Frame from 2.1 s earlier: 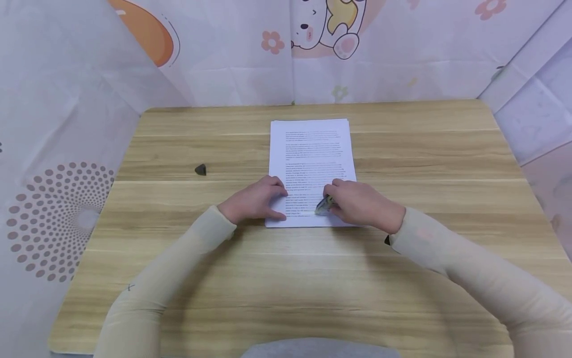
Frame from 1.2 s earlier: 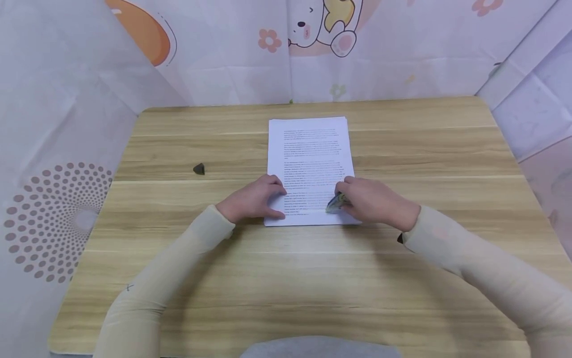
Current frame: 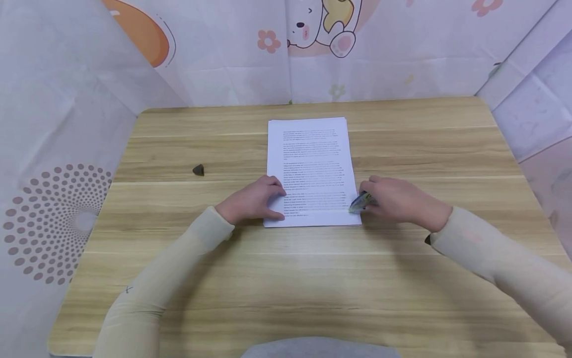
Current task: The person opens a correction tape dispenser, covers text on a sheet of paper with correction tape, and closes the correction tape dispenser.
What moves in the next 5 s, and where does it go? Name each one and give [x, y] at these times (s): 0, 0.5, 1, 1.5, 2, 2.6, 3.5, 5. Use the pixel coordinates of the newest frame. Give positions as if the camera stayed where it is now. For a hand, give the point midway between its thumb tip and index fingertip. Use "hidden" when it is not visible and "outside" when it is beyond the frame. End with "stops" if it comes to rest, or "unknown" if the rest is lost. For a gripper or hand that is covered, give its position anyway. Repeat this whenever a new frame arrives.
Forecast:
gray and green correction tape dispenser: [360, 203] [362, 203] [364, 203] [368, 203] [365, 195] [356, 175] [347, 168] [328, 170]
left hand: [281, 208] [282, 208] [282, 207] [281, 209] [281, 199] [278, 177] [280, 177] [280, 182]
right hand: [366, 205] [368, 206] [370, 207] [372, 206] [364, 200] [354, 180] [345, 172] [325, 173]

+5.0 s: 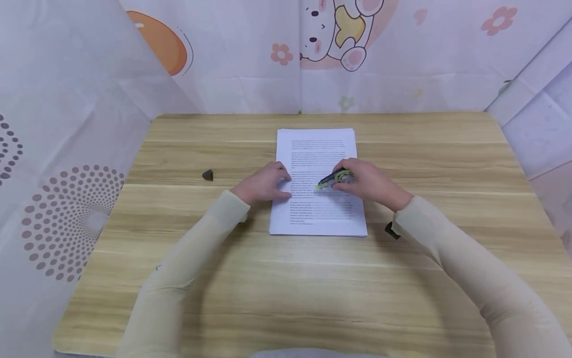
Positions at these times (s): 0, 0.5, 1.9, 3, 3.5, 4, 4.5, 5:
gray and green correction tape dispenser: [336, 179] [332, 177] [331, 171] [329, 162] [327, 161] [324, 161] [322, 163] [319, 162]
right hand: [333, 183] [330, 181] [329, 173] [327, 164] [326, 163] [323, 162] [319, 164] [318, 165]

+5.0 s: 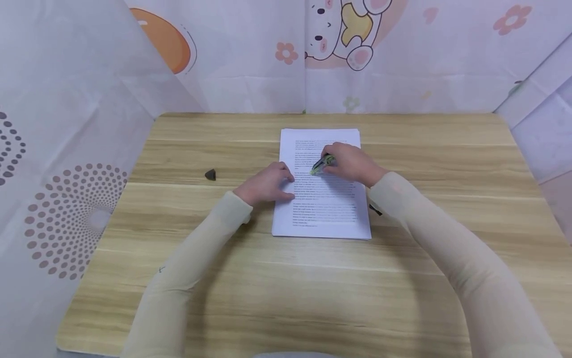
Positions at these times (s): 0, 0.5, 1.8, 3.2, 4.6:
gray and green correction tape dispenser: [324, 163] [322, 163] [335, 163] [348, 164] [360, 164]
right hand: [322, 166] [321, 164] [336, 165] [351, 166] [362, 167]

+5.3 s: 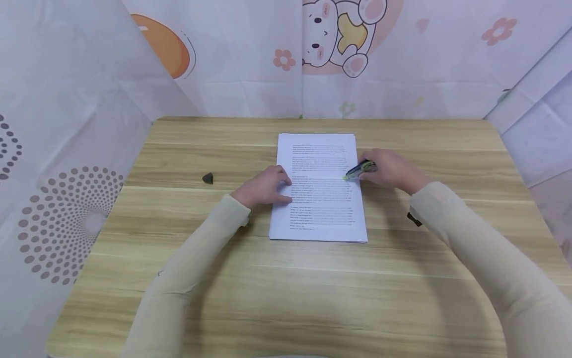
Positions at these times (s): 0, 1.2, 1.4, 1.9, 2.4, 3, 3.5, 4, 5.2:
gray and green correction tape dispenser: [361, 169] [370, 175] [371, 175] [371, 176] [375, 179] [375, 184] [376, 186] stops
left hand: [288, 194] [253, 188] [232, 183] [203, 183] [198, 180] [202, 180] [204, 180] [205, 179] [213, 175]
right hand: [360, 173] [368, 173] [368, 173] [369, 175] [371, 178] [374, 179] [375, 181] [379, 177] [380, 175]

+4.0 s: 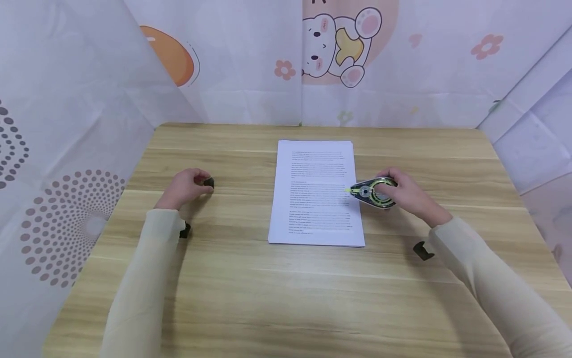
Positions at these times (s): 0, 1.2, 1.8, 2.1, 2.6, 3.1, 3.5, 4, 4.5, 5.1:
small dark dispenser cap: [209, 183] [218, 177] [227, 177] [231, 177] [237, 180] [241, 182] [244, 183] [247, 183] [251, 184] [257, 184]
left hand: [206, 183] [214, 179] [226, 179] [230, 180] [237, 182] [241, 185] [243, 185] [247, 186] [250, 187] [257, 188]

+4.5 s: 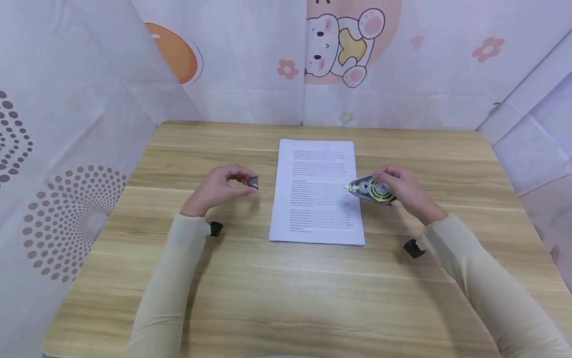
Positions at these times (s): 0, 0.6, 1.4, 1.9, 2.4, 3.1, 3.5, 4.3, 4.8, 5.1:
gray and green correction tape dispenser: [372, 188] [370, 188] [366, 188] [364, 188] [364, 187] [361, 187] [358, 188] [354, 187] [349, 187] [346, 188]
small dark dispenser cap: [253, 182] [259, 182] [266, 183] [267, 183] [270, 183] [274, 183] [279, 183] [284, 184] [289, 184] [293, 184]
left hand: [252, 185] [259, 186] [265, 186] [266, 187] [269, 187] [274, 186] [279, 186] [284, 187] [289, 188] [294, 188]
right hand: [372, 176] [371, 175] [367, 176] [364, 176] [364, 176] [361, 177] [359, 177] [353, 177] [349, 177] [347, 177]

